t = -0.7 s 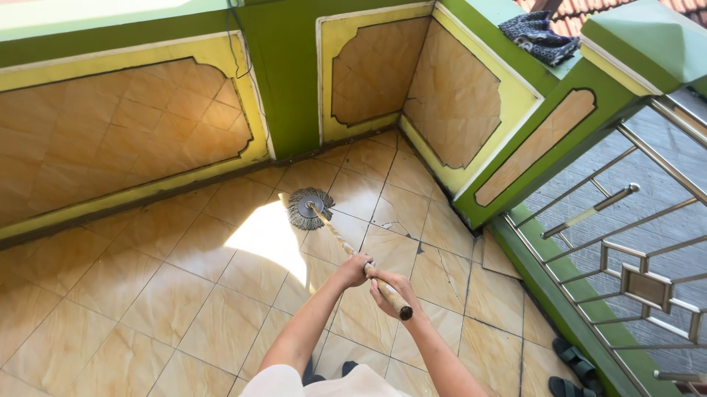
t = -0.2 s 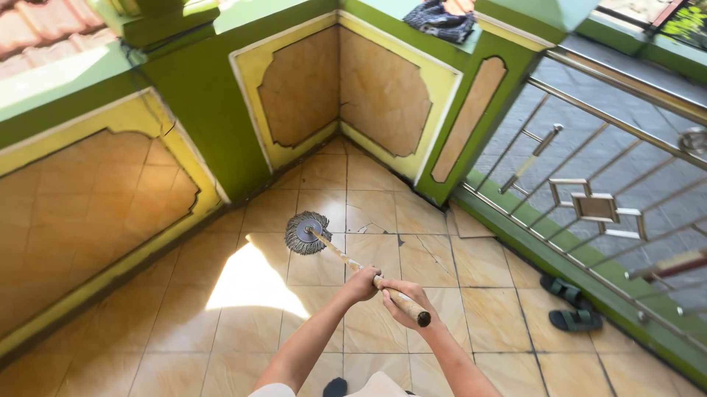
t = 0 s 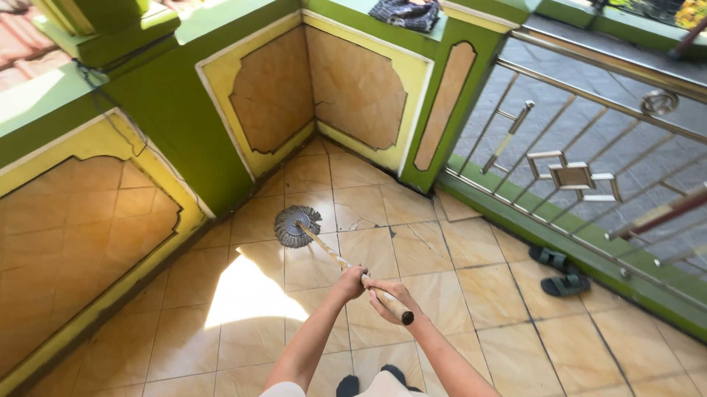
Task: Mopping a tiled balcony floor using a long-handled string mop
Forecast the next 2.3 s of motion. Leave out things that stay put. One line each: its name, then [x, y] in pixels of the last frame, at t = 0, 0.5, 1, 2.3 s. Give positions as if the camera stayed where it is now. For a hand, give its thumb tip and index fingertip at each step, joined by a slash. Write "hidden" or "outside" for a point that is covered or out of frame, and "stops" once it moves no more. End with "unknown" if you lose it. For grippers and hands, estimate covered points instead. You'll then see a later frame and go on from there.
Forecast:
long-handled string mop: [331, 253] [377, 258] [415, 279] [502, 353]
left hand: [370, 280]/[367, 280] [414, 297]/[409, 290] [440, 320]/[442, 318] outside
right hand: [371, 292]/[362, 288] [412, 305]/[406, 297] [447, 341]/[441, 330] outside

